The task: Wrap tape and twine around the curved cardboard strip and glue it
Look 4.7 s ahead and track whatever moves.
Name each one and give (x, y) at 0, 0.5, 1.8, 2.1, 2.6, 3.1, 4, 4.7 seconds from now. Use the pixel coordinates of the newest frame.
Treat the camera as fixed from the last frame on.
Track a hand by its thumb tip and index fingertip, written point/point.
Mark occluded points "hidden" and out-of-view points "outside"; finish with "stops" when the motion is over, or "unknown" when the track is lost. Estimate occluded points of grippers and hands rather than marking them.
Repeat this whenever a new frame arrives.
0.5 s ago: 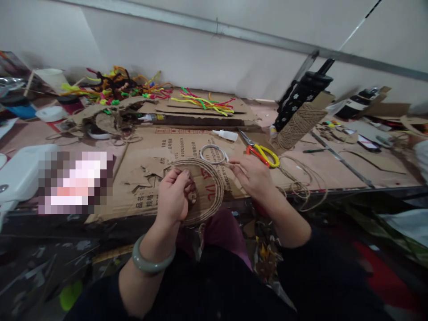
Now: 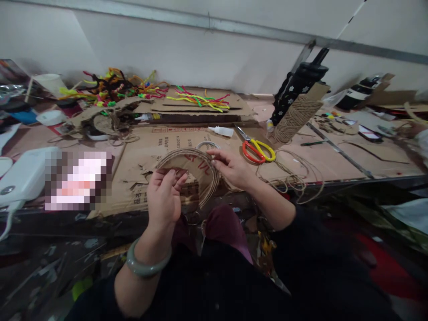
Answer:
crescent cardboard strip edged with twine: (201, 166) (195, 174) stops
thin white tape roll: (208, 148) (205, 150) (200, 181) (202, 185) (204, 202) (206, 200) (208, 201) (234, 231)
left hand: (177, 168)/(169, 169) (149, 190)/(141, 180) (168, 193)/(167, 176) (173, 194)/(169, 175) (203, 233)/(206, 231) (212, 230)/(220, 228) (199, 229)/(197, 236) (173, 203)/(166, 189)
right hand: (213, 160)/(205, 152) (209, 154)/(202, 155) (223, 189)/(219, 188) (221, 192)/(218, 193) (228, 207)/(224, 198) (211, 230)/(203, 219) (203, 231)/(192, 221) (226, 221)/(225, 221)

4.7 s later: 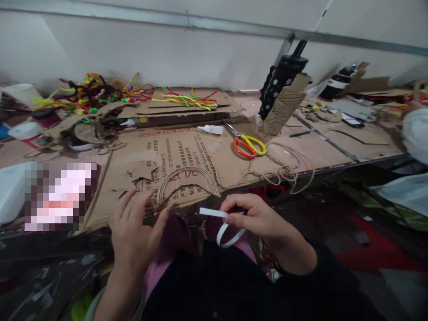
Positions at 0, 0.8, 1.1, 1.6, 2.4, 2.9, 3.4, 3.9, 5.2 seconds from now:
crescent cardboard strip edged with twine: (188, 176) (191, 175) (195, 185) (199, 192) (198, 201) (198, 216) (203, 212) (197, 212) (189, 208)
thin white tape roll: (230, 229) (237, 216) (233, 204) (228, 203) (231, 216) (236, 213) (228, 234) hidden hidden
left hand: (166, 208)/(158, 194) (171, 200)/(168, 189) (170, 205)/(169, 195) (173, 207)/(174, 197) (179, 218)/(160, 192) (173, 217)/(165, 195) (196, 227)/(191, 198) (200, 228)/(195, 199) (193, 216)/(191, 202)
right hand: (221, 221)/(220, 221) (230, 203)/(231, 203) (229, 202)/(230, 203) (225, 203)/(226, 205) (226, 216)/(227, 219) (237, 209)/(238, 212) (210, 225)/(216, 234) (203, 211)/(208, 217) (194, 205)/(200, 205)

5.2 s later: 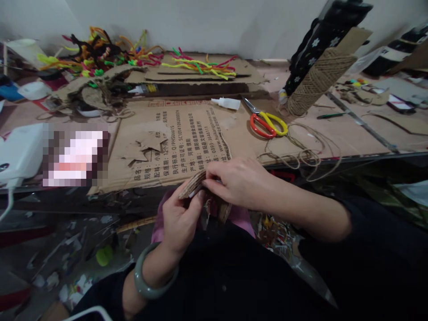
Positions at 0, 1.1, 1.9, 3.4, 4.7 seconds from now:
thin white tape roll: hidden hidden (219, 179) hidden (228, 191)
left hand: (202, 190)/(201, 176) (197, 187)/(199, 174) (197, 184)/(196, 174) (204, 187)/(210, 179) (201, 187)/(207, 181)
right hand: (204, 179)/(210, 181) (205, 175)/(209, 181) (205, 173)/(206, 168) (219, 178)/(216, 173) (213, 173)/(218, 178)

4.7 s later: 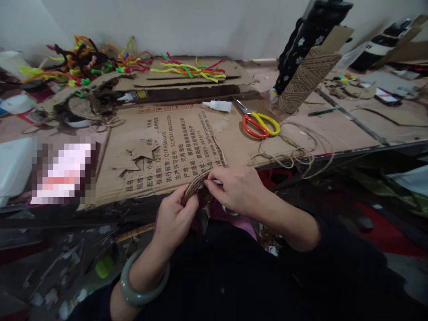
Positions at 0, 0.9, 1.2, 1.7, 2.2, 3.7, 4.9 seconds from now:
crescent cardboard strip edged with twine: (199, 183) (201, 175) (201, 178) (202, 180) (203, 177) (182, 128) (181, 131)
thin white tape roll: (223, 196) (227, 195) (231, 197) (227, 195) (227, 191) (212, 140) (214, 138)
left hand: (196, 194)/(202, 187) (197, 191)/(199, 182) (201, 192)/(202, 190) (199, 193)/(202, 194) (200, 193)/(201, 190) (186, 131)/(185, 128) (184, 134)/(185, 130)
right hand: (207, 179)/(212, 183) (205, 175)/(209, 154) (204, 180)/(207, 166) (207, 183)/(207, 163) (213, 175)/(211, 164) (189, 124)/(192, 115) (191, 124)/(197, 113)

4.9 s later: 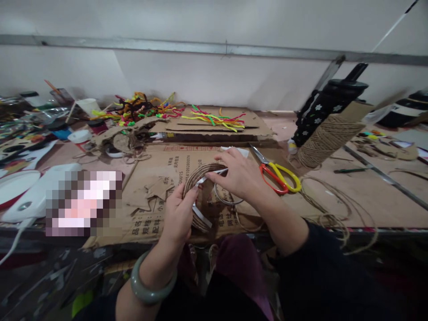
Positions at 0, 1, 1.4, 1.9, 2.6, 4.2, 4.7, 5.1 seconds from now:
crescent cardboard strip edged with twine: (197, 178) (198, 185) (198, 185) (199, 182) (203, 173) (205, 163) (215, 156) (207, 151)
thin white tape roll: (229, 189) (227, 190) (226, 189) (225, 189) (234, 181) (235, 171) (247, 166) (237, 157)
loose jute twine strand: (331, 210) (331, 210) (331, 210) (331, 210) (331, 210) (312, 212) (319, 225) (284, 227)
left hand: (199, 184)/(201, 178) (204, 188)/(202, 184) (204, 190)/(201, 182) (204, 186)/(207, 177) (207, 178)/(212, 164) (209, 168)/(213, 158) (220, 161)/(224, 151) (213, 152)/(214, 145)
right hand: (208, 173)/(214, 161) (216, 176)/(218, 180) (216, 176)/(216, 181) (214, 173)/(212, 175) (212, 160)/(214, 160) (315, 197)/(315, 205) (329, 217)/(324, 204) (278, 189)/(276, 181)

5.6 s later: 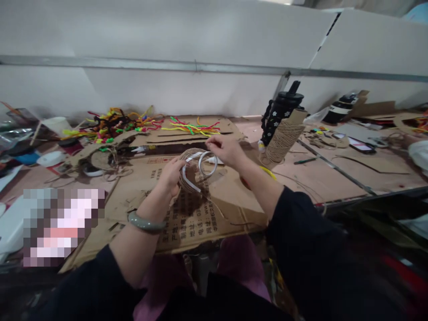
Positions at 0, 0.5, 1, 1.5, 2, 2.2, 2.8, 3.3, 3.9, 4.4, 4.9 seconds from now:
crescent cardboard strip edged with twine: (185, 161) (187, 160) (190, 163) stops
thin white tape roll: (208, 164) (208, 157) (208, 163) (208, 168) (208, 171) (208, 171) (211, 172) (215, 174) stops
left hand: (192, 164)/(192, 159) (193, 162)/(193, 156) (197, 164)/(197, 160) (198, 167)/(199, 162) (200, 168)/(199, 163) stops
right hand: (210, 145)/(207, 147) (199, 156)/(194, 154) (198, 162)/(200, 162) (200, 160)/(200, 161) (200, 161)/(201, 165) (201, 161)/(201, 165) (202, 162)/(204, 165) (206, 159)/(205, 164) (206, 160)/(208, 155) (205, 159)/(208, 162) (206, 159)/(208, 162)

